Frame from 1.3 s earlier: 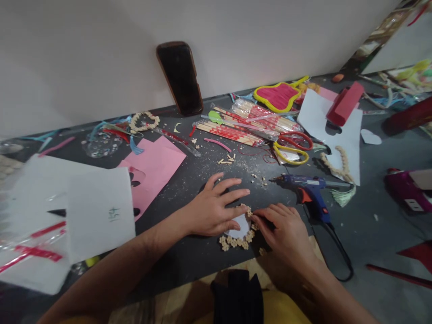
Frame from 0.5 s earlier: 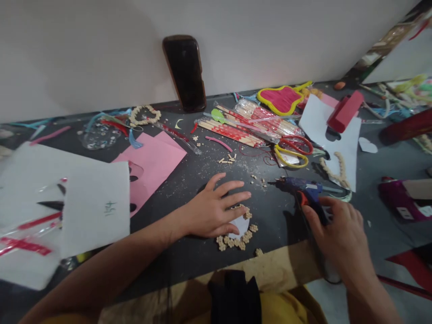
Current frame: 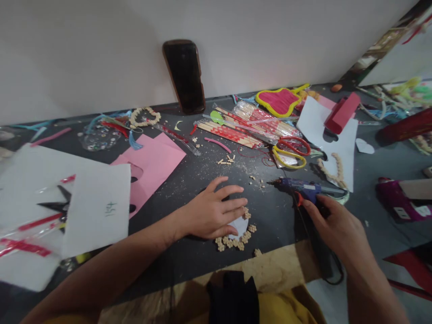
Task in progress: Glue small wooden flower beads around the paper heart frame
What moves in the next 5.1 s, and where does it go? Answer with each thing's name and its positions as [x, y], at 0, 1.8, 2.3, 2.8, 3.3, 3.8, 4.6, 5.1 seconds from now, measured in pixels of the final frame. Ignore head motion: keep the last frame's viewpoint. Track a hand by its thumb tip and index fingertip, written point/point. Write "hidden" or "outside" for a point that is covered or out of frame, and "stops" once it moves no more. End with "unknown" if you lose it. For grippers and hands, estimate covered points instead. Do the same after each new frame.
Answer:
blue hot glue gun: [308, 193] [320, 256] [284, 262] [282, 259] [280, 256] [313, 224] [298, 208] [298, 208]
left hand: [240, 234]/[246, 212] [236, 225]/[243, 215] stops
right hand: [305, 200]/[313, 198] [307, 260]/[300, 249] [278, 269]/[278, 245] unknown

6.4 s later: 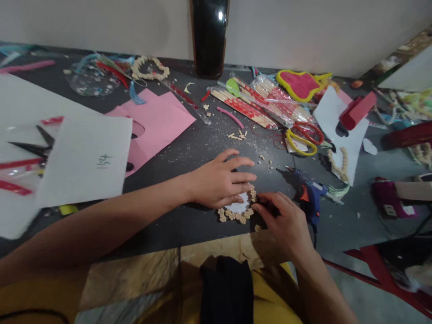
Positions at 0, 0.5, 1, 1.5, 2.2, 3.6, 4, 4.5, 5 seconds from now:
blue hot glue gun: [309, 190] [309, 192] [313, 189] [314, 241] [287, 241] [311, 222] [309, 181] [305, 182] [305, 182]
small wooden flower bead: [257, 228] [257, 228] [257, 228] [257, 228] [257, 228] [257, 228] [257, 228] [257, 226] [259, 205]
right hand: [255, 203]/[258, 199] [304, 222]/[308, 215] [308, 200]/[310, 196] [301, 244]/[300, 228] [279, 243]/[280, 225] [299, 226]/[308, 206] [314, 198]/[317, 180] [261, 226]/[261, 224] [264, 211]/[263, 203]

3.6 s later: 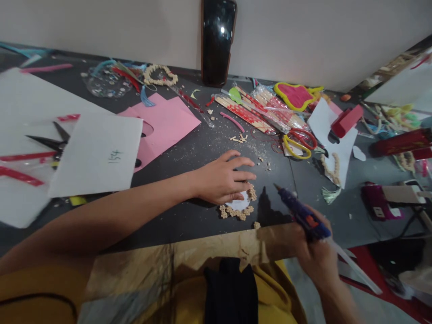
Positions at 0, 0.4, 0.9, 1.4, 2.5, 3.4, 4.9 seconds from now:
blue hot glue gun: [305, 218] [303, 181] stops
small wooden flower bead: [257, 225] [257, 225] [256, 222] [258, 203] [252, 204] [249, 204] [251, 201]
right hand: [295, 223]/[302, 204] [308, 197]/[311, 181] [260, 223]/[260, 221] [262, 209]/[261, 202] [256, 206]/[254, 204] [250, 207]/[254, 209] [258, 202]/[258, 198]

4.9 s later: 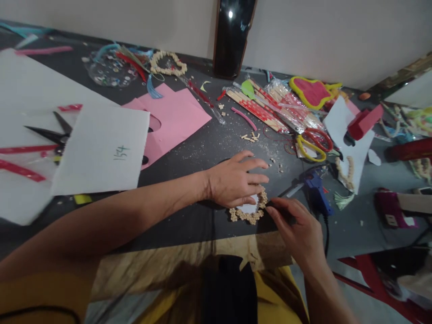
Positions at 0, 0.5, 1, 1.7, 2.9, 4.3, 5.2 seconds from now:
left hand: [255, 200]/[258, 192] [255, 200]/[259, 192] [256, 200]/[258, 192] [256, 201]/[259, 192] [256, 201]/[261, 191] [254, 191]/[260, 191] [257, 194]/[261, 196]
right hand: [270, 207]/[270, 202] [266, 205]/[264, 203] [267, 208]/[267, 201] [269, 208]/[267, 200] [268, 202]/[260, 191] [269, 202]/[264, 190] [279, 208]/[270, 207]

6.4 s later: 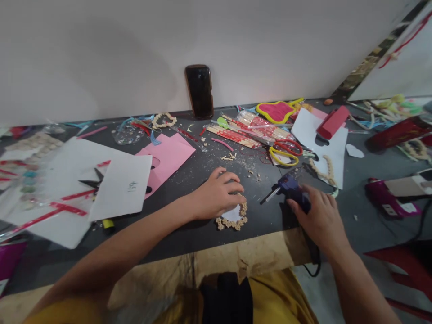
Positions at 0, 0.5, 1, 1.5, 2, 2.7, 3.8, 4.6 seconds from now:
blue hot glue gun: [293, 190] [328, 188] [314, 195] [308, 198] [307, 199] [309, 199] [286, 237] [280, 233]
left hand: [237, 201]/[245, 202] [212, 203]/[221, 199] [240, 231]/[235, 219] [242, 220]/[240, 218] [240, 220]/[239, 221] [228, 216]/[239, 204] [231, 208]/[245, 210] [233, 209]/[245, 211]
right hand: [294, 200]/[299, 187] [322, 197]/[324, 192] [300, 197]/[300, 214] [295, 202]/[295, 210] [294, 202]/[295, 211] [304, 204]/[291, 208] [279, 248]/[275, 216] [274, 245]/[268, 216]

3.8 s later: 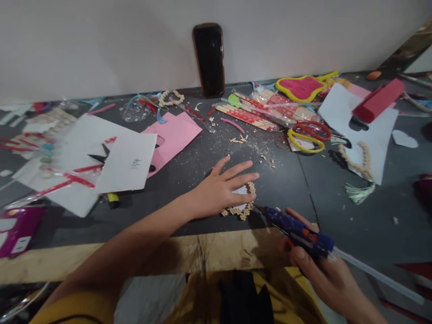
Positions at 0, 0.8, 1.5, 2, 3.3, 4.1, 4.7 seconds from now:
blue hot glue gun: [300, 233] [293, 229] [292, 230] [294, 234] [309, 189] stops
right hand: [291, 245]/[288, 208] [285, 240]/[280, 207] [284, 240]/[281, 208] [283, 240]/[280, 211] [259, 207]/[253, 208] [256, 207]/[251, 207] [255, 205]/[251, 207]

